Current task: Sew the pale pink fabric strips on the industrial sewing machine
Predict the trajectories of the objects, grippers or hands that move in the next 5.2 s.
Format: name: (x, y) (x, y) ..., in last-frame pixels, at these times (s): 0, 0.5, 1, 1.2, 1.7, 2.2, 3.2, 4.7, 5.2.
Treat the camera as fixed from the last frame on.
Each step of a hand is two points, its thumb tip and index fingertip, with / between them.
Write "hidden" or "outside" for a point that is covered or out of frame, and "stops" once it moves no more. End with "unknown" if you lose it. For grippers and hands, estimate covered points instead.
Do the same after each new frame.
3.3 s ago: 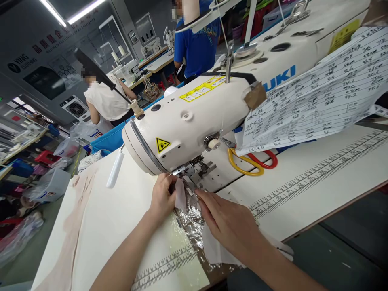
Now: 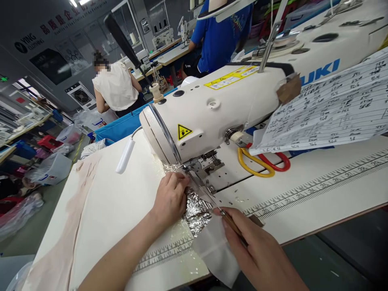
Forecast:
pale pink fabric strip: (215, 242) (210, 237) (204, 231) (201, 230) (187, 219) (195, 208) (197, 210) (213, 236) (215, 234)
wooden-handled metal awl: (224, 213) (215, 204) (213, 203) (211, 204) (201, 240) (206, 192) (203, 187) (241, 244) (234, 233)
left hand: (179, 189)/(192, 180) (179, 188)/(192, 179) (183, 189)/(190, 177) (183, 189)/(189, 176) (182, 177)/(185, 180) (180, 175)/(186, 177) (179, 176)/(183, 174) (188, 196)/(195, 181) (189, 197)/(194, 179)
right hand: (226, 221)/(215, 215) (217, 210)/(208, 208) (217, 209)/(206, 204) (217, 211)/(205, 204) (210, 240)/(192, 228) (215, 197)/(205, 189) (213, 197)/(203, 187) (263, 260)/(241, 240) (256, 243)/(234, 233)

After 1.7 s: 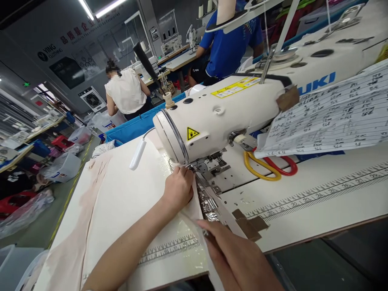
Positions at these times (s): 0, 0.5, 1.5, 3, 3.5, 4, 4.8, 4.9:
pale pink fabric strip: (194, 217) (201, 207) (203, 209) (219, 234) (221, 232) (218, 225) (216, 226) (213, 224)
wooden-handled metal awl: (207, 234) (213, 192) (210, 187) (246, 242) (239, 232) (230, 219) (218, 210) (215, 208)
left hand: (189, 178)/(192, 181) (188, 176)/(193, 178) (186, 177)/(191, 175) (195, 196)/(202, 182) (196, 197)/(201, 180) (200, 203)/(203, 182) (199, 201)/(204, 182) (197, 198)/(202, 179)
right hand: (216, 235)/(199, 223) (221, 197)/(212, 189) (220, 197)/(210, 188) (268, 257)/(246, 239) (261, 241)/(240, 232) (252, 226)/(233, 221) (237, 216)/(223, 216) (234, 215)/(219, 212)

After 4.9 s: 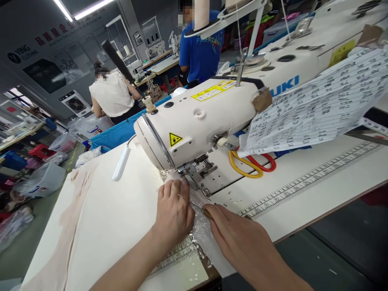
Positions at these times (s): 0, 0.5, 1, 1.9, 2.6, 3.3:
pale pink fabric strip: (204, 229) (197, 226) (206, 220) (203, 210) (200, 205) (160, 166)
wooden-handled metal awl: (205, 212) (206, 219) (226, 219) (229, 216) (210, 211) (192, 206)
left hand: (187, 202)/(190, 182) (182, 197)/(188, 182) (193, 204)/(191, 186) (196, 209)/(192, 188) (197, 209)/(192, 188) (185, 195)/(186, 182)
right hand: (222, 217)/(209, 215) (219, 225)/(207, 220) (236, 227)/(224, 219) (234, 226)/(226, 217) unknown

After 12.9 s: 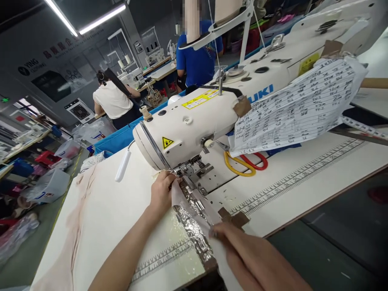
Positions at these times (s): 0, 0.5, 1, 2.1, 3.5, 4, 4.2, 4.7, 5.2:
pale pink fabric strip: (203, 222) (200, 209) (199, 209) (198, 203) (213, 223) (208, 228) (219, 233) (217, 238) (209, 240)
wooden-handled metal awl: hidden (198, 191) (196, 190) (196, 190) hidden hidden hidden (222, 223) (214, 215)
left hand: (178, 179)/(178, 182) (179, 178)/(178, 182) (178, 179)/(178, 182) (178, 179)/(176, 182) (180, 194)/(189, 184) (177, 193)/(185, 183) (178, 194)/(186, 183) (175, 190)/(187, 185) (174, 190)/(186, 185)

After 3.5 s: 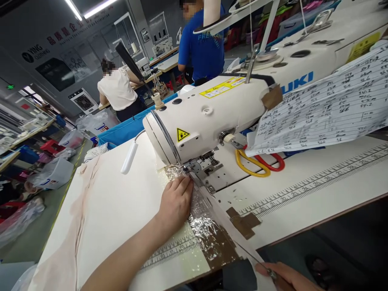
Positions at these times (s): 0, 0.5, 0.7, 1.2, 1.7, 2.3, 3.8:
pale pink fabric strip: (221, 222) (215, 227) (228, 233) (226, 239) (218, 240) (210, 232) (198, 211)
wooden-handled metal awl: hidden hidden hidden (233, 225) (224, 215) (213, 206) (218, 198)
left hand: (186, 190)/(196, 181) (183, 189)/(192, 180) (184, 190)/(193, 180) (181, 186)/(195, 181) (181, 186)/(194, 182) (185, 190)/(195, 185) (181, 176)/(186, 179)

